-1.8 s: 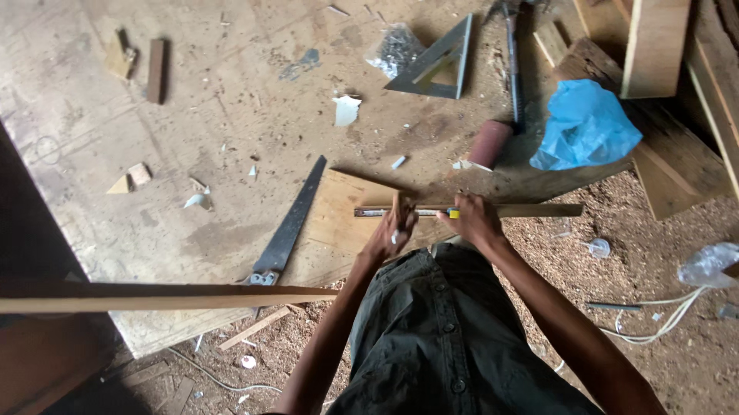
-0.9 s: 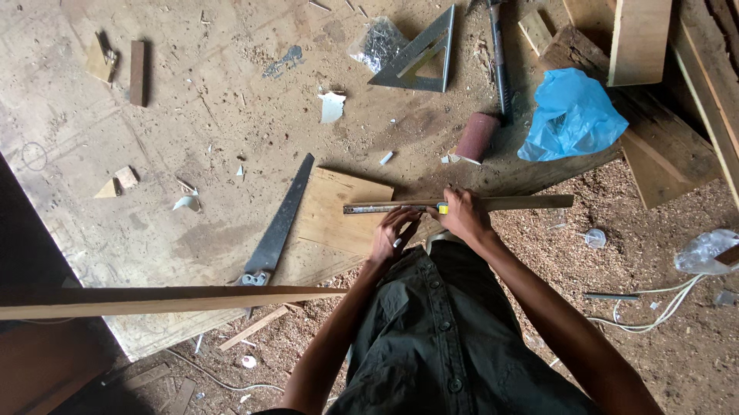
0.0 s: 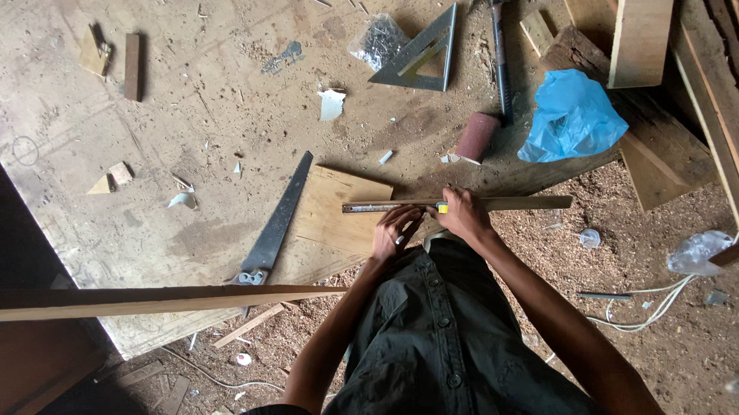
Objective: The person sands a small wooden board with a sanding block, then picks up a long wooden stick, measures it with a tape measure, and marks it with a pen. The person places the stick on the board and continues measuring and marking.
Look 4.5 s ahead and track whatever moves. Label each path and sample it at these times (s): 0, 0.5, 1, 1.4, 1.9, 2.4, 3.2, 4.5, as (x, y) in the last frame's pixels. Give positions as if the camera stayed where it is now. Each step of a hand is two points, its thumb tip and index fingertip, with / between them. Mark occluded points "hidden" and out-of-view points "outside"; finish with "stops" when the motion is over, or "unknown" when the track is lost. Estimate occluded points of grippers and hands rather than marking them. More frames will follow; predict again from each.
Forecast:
blue and yellow tape measure: (446, 209) (445, 208) (446, 209) (446, 208) (446, 208) (446, 207) (448, 214) (446, 270)
black pen with white cap: (405, 233) (406, 232) (406, 233) (406, 233) (398, 231) (357, 151) (359, 108) (359, 108)
left hand: (419, 222)/(418, 214) (419, 222)/(417, 213) (419, 222)/(418, 215) (418, 222)/(417, 215) (416, 217)/(415, 210) (376, 150)/(369, 156) (358, 199)/(337, 188) (411, 214)/(398, 201)
right hand: (426, 210)/(447, 201) (426, 209)/(448, 195) (426, 211)/(448, 200) (427, 211)/(448, 202) (428, 211)/(450, 203) (430, 209)/(448, 202) (430, 216)/(449, 212) (438, 262)/(448, 274)

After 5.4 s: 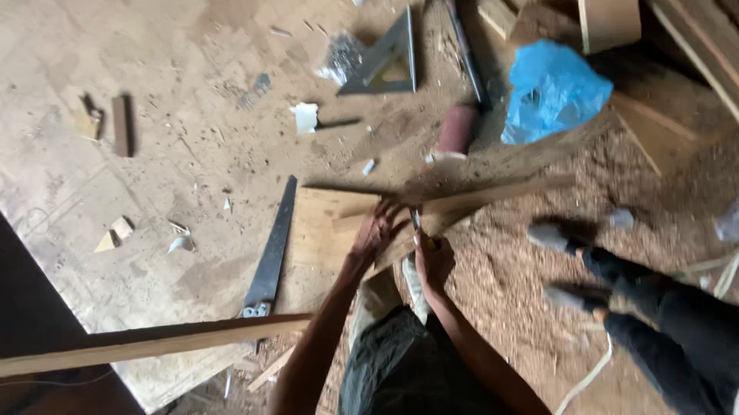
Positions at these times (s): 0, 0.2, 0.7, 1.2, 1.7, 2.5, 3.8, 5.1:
black pen with white cap: (335, 123) (335, 123) (335, 123) (335, 123) (335, 123) (335, 123) (335, 123) (455, 207)
right hand: (421, 230)/(424, 244) (418, 229)/(422, 243) (415, 227)/(419, 244) (416, 227)/(422, 246) (407, 239)/(419, 234) (408, 238)/(415, 230) (388, 172)/(393, 173) (433, 192)/(433, 195)

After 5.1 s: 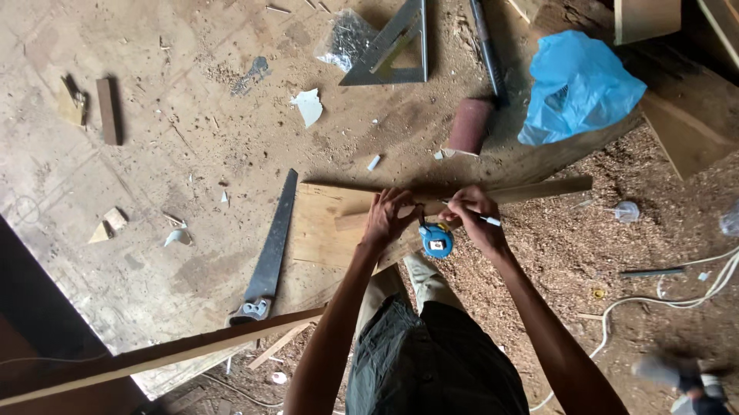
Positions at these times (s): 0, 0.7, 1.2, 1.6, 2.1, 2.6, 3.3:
black pen with white cap: (473, 213) (453, 204) (453, 203) (453, 199) (455, 196) (462, 187) (417, 102)
right hand: (451, 199)/(450, 200) (435, 201)/(441, 207) (434, 201)/(441, 208) (436, 194)/(442, 202) (436, 190)/(441, 199) (442, 177)/(445, 176) (431, 247)/(457, 223)

